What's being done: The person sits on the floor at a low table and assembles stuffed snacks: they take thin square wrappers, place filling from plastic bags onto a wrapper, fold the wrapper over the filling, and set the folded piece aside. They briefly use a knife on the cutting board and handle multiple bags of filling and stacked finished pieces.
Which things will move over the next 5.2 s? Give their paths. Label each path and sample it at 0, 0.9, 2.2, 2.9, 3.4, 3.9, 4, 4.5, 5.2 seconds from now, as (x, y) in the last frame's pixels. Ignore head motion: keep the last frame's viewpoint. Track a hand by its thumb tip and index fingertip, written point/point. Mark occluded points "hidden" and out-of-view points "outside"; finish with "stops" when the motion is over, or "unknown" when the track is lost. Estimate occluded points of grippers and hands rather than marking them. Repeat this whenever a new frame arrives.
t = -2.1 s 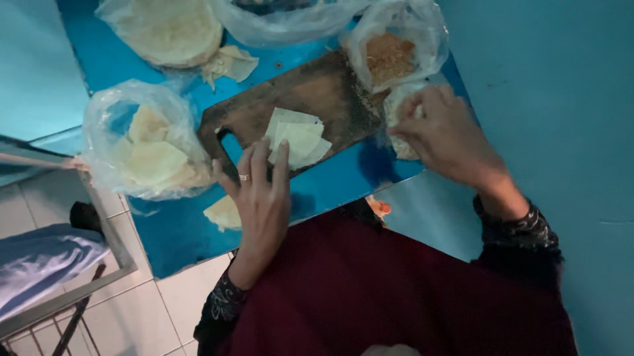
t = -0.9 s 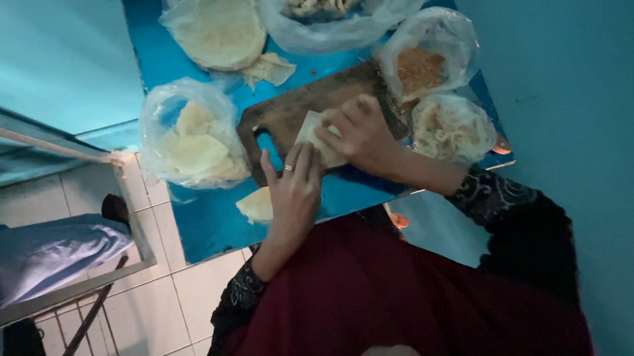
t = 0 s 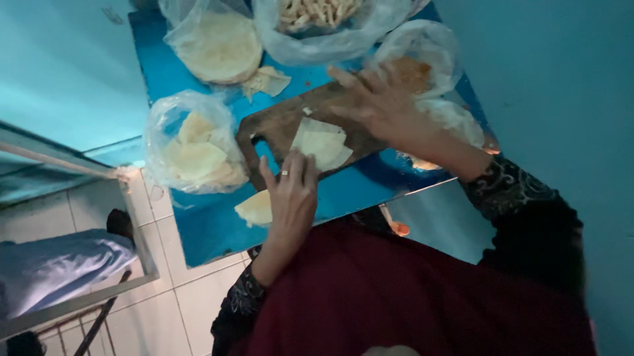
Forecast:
thin pale pastry wrapper: (325, 148) (325, 148) (335, 146) (344, 134) (345, 137) (348, 138) stops
left hand: (314, 172)/(309, 156) (301, 167)/(292, 162) (320, 160)/(315, 160) (339, 144)/(339, 133) (342, 159)/(341, 148) (345, 155)/(342, 151) (346, 150)/(341, 148) (347, 157)/(342, 157) (350, 152)/(343, 150)
right hand: (364, 124)/(334, 108) (403, 82)/(410, 59) (363, 151)/(369, 137) (364, 138)/(369, 128) (361, 149)/(361, 140) (362, 146)/(367, 141) (362, 148)/(368, 141) (372, 153)/(371, 146) (364, 152)/(364, 144)

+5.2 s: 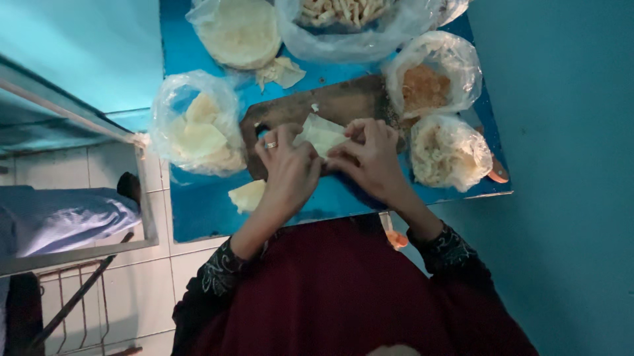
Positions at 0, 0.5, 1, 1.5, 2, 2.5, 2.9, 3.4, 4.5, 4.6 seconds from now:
thin pale pastry wrapper: (324, 147) (325, 156) (326, 154) (318, 154) (315, 156) (343, 89) (355, 61) (369, 26) stops
large plastic bag of rolled snacks: (347, 23) (347, 23) (347, 23) (347, 23) (347, 23) (347, 23) (347, 23) (347, 23) outside outside
left hand: (318, 159)/(312, 156) (320, 165)/(315, 160) (317, 160)/(313, 152) (300, 156)/(302, 138) (283, 165)/(286, 154) (285, 168)/(280, 155) (289, 175)/(281, 159) (298, 174)/(290, 163) (375, 31)/(375, 32) (376, 57)/(375, 55)
right hand: (333, 161)/(334, 153) (331, 160)/(336, 154) (327, 156)/(333, 149) (319, 150)/(326, 146) (313, 155)/(314, 145) (331, 96)/(340, 91) (354, 68)/(339, 39) (367, 108)/(341, 69) (432, 195)/(426, 183) (436, 193)/(432, 181)

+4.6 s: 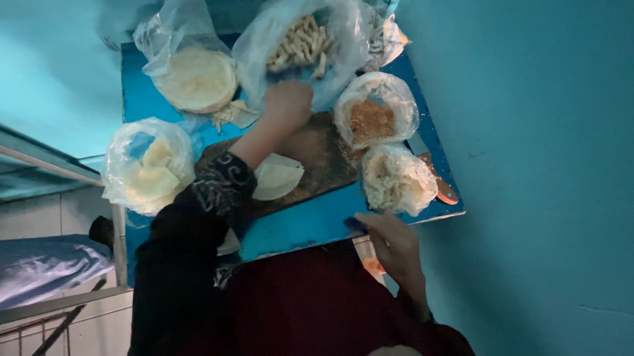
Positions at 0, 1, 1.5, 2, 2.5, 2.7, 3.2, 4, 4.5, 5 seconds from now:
large plastic bag of rolled snacks: (302, 49) (267, 76) stops
left hand: (305, 100)/(304, 98) (246, 202)/(234, 194) (236, 198)/(230, 196) (222, 200)/(216, 186) (218, 201)/(209, 186) (214, 200)/(208, 185) (233, 197)/(227, 181) (238, 204)/(238, 194) (240, 201)/(235, 197) (233, 200)/(233, 197)
right hand: (367, 226)/(360, 215) (385, 186)/(381, 172) (372, 140)/(370, 133) (328, 140)/(330, 135) (241, 195)/(241, 184) (242, 207)/(227, 189) (265, 184)/(268, 176) (256, 196)/(251, 186) (256, 200)/(253, 191) (254, 195)/(253, 188)

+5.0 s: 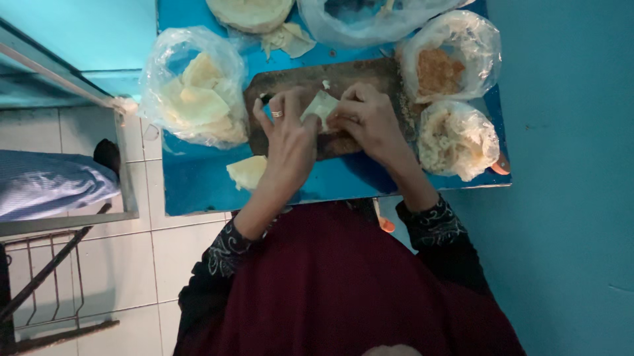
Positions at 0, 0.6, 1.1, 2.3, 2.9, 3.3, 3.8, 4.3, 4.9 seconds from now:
thin pale pastry wrapper: (323, 115) (323, 118) (326, 150) (328, 154) (327, 148) stops
left hand: (313, 126)/(312, 123) (307, 133)/(311, 127) (314, 143)/(307, 140) (311, 155)/(313, 148) (307, 149)/(312, 137) (306, 147)/(308, 138) (308, 148)/(309, 140) (306, 149)/(308, 142) (311, 140)/(312, 126)
right hand: (333, 124)/(333, 116) (336, 129)/(337, 122) (328, 141)/(333, 134) (337, 146)/(336, 140) (329, 146)/(333, 135) (336, 147)/(350, 128) (331, 147)/(336, 133) (323, 154)/(323, 139) (325, 139)/(322, 125)

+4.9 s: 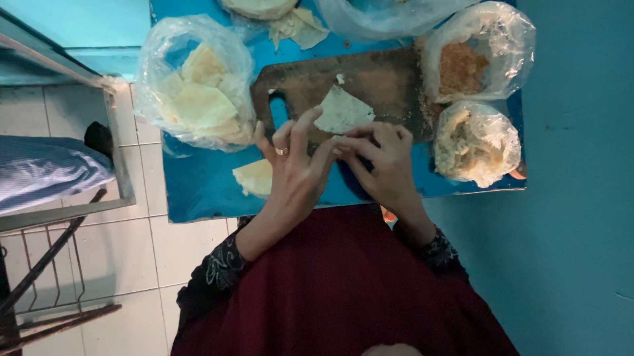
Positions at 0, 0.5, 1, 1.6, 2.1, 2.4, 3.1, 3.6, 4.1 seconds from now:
thin pale pastry wrapper: (336, 148) (343, 154) (345, 159) (331, 145) (334, 146) (330, 147) (322, 163) (329, 155) (319, 159)
left hand: (330, 156)/(332, 142) (332, 169)/(332, 161) (333, 166)/(327, 156) (323, 159)/(318, 150) (321, 155)/(308, 159) (319, 162)/(306, 161) (314, 165)/(302, 166) (317, 169)/(305, 161) (302, 164)/(290, 159)
right hand: (344, 154)/(342, 141) (353, 172)/(357, 164) (345, 149)/(347, 134) (343, 134)/(345, 122) (352, 152)/(358, 135) (346, 131)/(338, 110) (331, 153)/(326, 139) (365, 138)/(365, 118) (470, 80)/(486, 68)

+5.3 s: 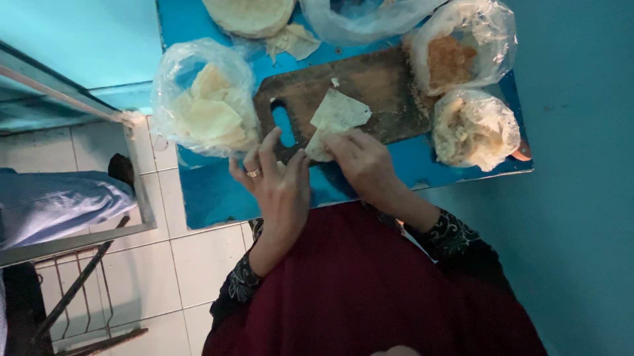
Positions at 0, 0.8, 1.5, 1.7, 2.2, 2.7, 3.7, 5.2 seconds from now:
thin pale pastry wrapper: (323, 144) (339, 135) (350, 133) (350, 134) (357, 134) (351, 127) (345, 133) (335, 129)
left hand: (307, 159)/(302, 152) (312, 150)/(310, 145) (321, 152)/(322, 136) (326, 151)/(321, 146) (340, 151)/(339, 138) (336, 155)/(341, 139) (337, 154)/(333, 142) (328, 145)/(327, 138)
right hand: (328, 152)/(327, 142) (361, 137)/(367, 127) (367, 136)/(372, 123) (367, 137)/(372, 124) (367, 136)/(374, 124) (356, 147)/(353, 135) (349, 149)/(348, 138) (340, 141)/(341, 133)

